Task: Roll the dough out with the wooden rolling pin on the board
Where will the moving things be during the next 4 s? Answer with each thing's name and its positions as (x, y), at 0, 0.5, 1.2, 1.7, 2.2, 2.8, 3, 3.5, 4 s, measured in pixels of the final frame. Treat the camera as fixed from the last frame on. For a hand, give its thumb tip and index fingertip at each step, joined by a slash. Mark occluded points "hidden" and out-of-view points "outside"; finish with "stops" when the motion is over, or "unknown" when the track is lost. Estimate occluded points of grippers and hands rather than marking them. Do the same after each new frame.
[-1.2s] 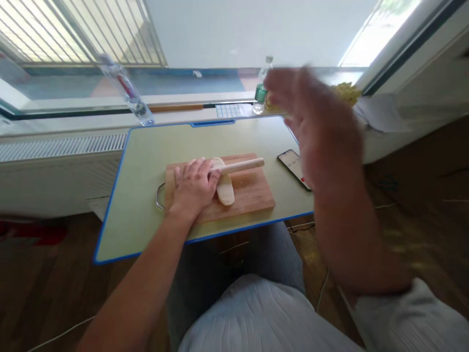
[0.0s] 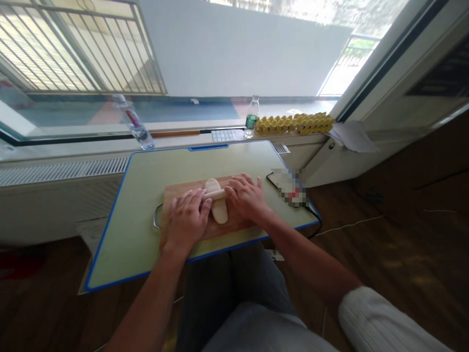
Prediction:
wooden rolling pin: (214, 195) (213, 198) (214, 196) (213, 189) (217, 201) (218, 209) (216, 196) (219, 213) (216, 200)
left hand: (209, 201)/(206, 190) (210, 206)/(207, 194) (209, 197)/(206, 187) (208, 188)/(204, 181) (210, 206)/(204, 193) (214, 227)/(206, 205) (210, 194)/(205, 185) (217, 234)/(209, 210) (209, 199)/(202, 186)
right hand: (226, 188)/(227, 184) (231, 197)/(229, 187) (226, 195)/(227, 183) (223, 186)/(227, 178) (229, 200)/(232, 185) (235, 219)/(238, 198) (226, 191)/(231, 179) (239, 223)/(240, 201) (229, 196)/(233, 183)

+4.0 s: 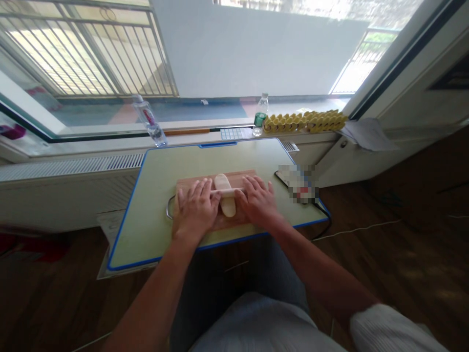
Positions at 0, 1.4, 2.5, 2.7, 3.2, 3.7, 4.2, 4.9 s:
wooden rolling pin: (224, 194) (223, 192) (228, 208) (227, 197) (229, 206) (231, 215) (226, 208) (226, 208)
left hand: (218, 192)/(211, 181) (215, 185)/(211, 179) (220, 226)/(214, 205) (222, 197)/(216, 187) (227, 221)/(221, 202) (224, 229)/(220, 210) (224, 209)/(218, 195) (224, 214)/(216, 195)
right hand: (237, 190)/(241, 179) (238, 185)/(239, 180) (246, 220)/(248, 198) (239, 196)/(243, 183) (245, 212)/(247, 194) (243, 220)/(244, 204) (238, 202)/(240, 190) (236, 204)/(239, 188)

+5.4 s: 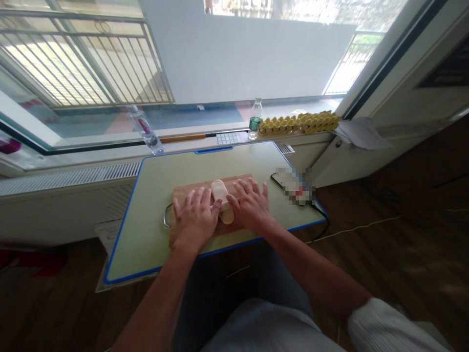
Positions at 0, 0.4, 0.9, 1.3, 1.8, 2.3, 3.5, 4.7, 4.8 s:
wooden rolling pin: (221, 201) (226, 217) (222, 211) (220, 203) (226, 213) (221, 204) (219, 199) (220, 199) (218, 195)
left hand: (220, 200)/(211, 190) (223, 231)/(212, 207) (220, 222)/(210, 201) (216, 202)/(209, 189) (221, 231)/(210, 208) (219, 210)/(208, 193) (220, 197)/(210, 185) (220, 198)/(213, 186) (217, 188)/(212, 179)
right hand: (228, 196)/(232, 184) (239, 219)/(242, 197) (232, 208)/(236, 189) (228, 196)/(232, 183) (236, 219)/(239, 197) (231, 202)/(236, 186) (228, 189)/(231, 180) (228, 193)/(232, 182) (225, 185)/(228, 179)

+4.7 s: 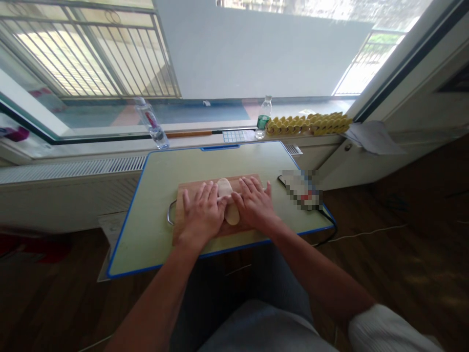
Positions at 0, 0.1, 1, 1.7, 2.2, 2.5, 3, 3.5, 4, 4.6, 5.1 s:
wooden rolling pin: (225, 198) (224, 194) (227, 200) (226, 197) (224, 199) (225, 200) (223, 194) (227, 203) (231, 211) (226, 202) (220, 198)
left hand: (226, 197)/(219, 184) (223, 187)/(217, 177) (227, 201)/(220, 187) (225, 195)/(220, 182) (222, 200)/(216, 186) (222, 203)/(216, 187) (221, 192)/(217, 180) (224, 212)/(219, 195) (220, 231)/(220, 209) (219, 205)/(216, 190) (215, 197)/(211, 184)
right hand: (234, 193)/(238, 181) (231, 184)/(234, 178) (235, 194)/(239, 179) (236, 190)/(239, 180) (234, 192)/(236, 180) (234, 198)/(237, 184) (229, 184)/(232, 176) (237, 202)/(240, 186) (241, 223)/(242, 202) (235, 207)/(238, 191) (229, 189)/(231, 179)

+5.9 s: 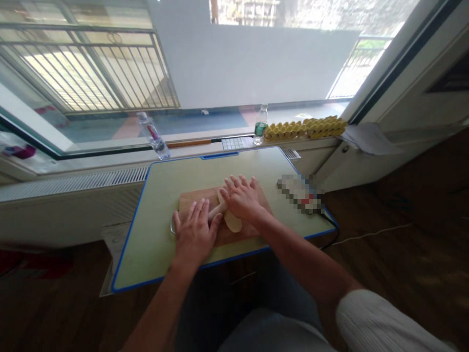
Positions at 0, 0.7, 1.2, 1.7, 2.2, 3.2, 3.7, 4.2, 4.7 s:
wooden rolling pin: (218, 209) (217, 208) (230, 208) (227, 198) (228, 201) (227, 200) (227, 200) (231, 207) (227, 199)
left hand: (219, 214)/(210, 200) (214, 213)/(211, 202) (227, 213)/(219, 198) (221, 188)/(215, 181) (220, 196)/(214, 186) (221, 194)/(215, 186) (221, 193)/(216, 185) (223, 210)/(214, 195) (222, 193)/(216, 185)
right hand: (222, 190)/(225, 180) (224, 192)/(227, 187) (244, 204)/(245, 197) (239, 190)/(243, 184) (239, 195)/(244, 184) (239, 193)/(243, 184) (237, 194)/(243, 184) (240, 210)/(247, 192) (234, 192)/(242, 182)

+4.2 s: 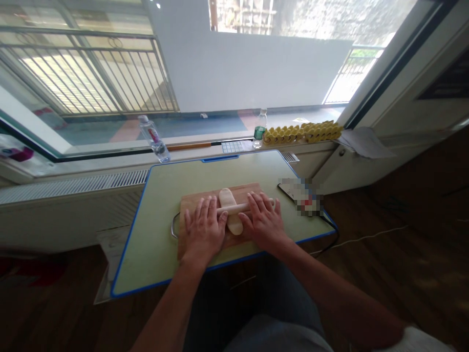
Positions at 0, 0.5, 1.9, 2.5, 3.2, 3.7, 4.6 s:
wooden rolling pin: (232, 209) (228, 202) (227, 201) (232, 209) (226, 202) stops
left hand: (224, 212)/(215, 198) (223, 195)/(216, 188) (223, 196)/(218, 188) unknown
right hand: (241, 212)/(247, 195) (235, 194)/(242, 184) (234, 195)/(242, 184) (240, 213)/(247, 195) (237, 194)/(239, 183) (234, 190)/(237, 183) (239, 192)/(244, 184)

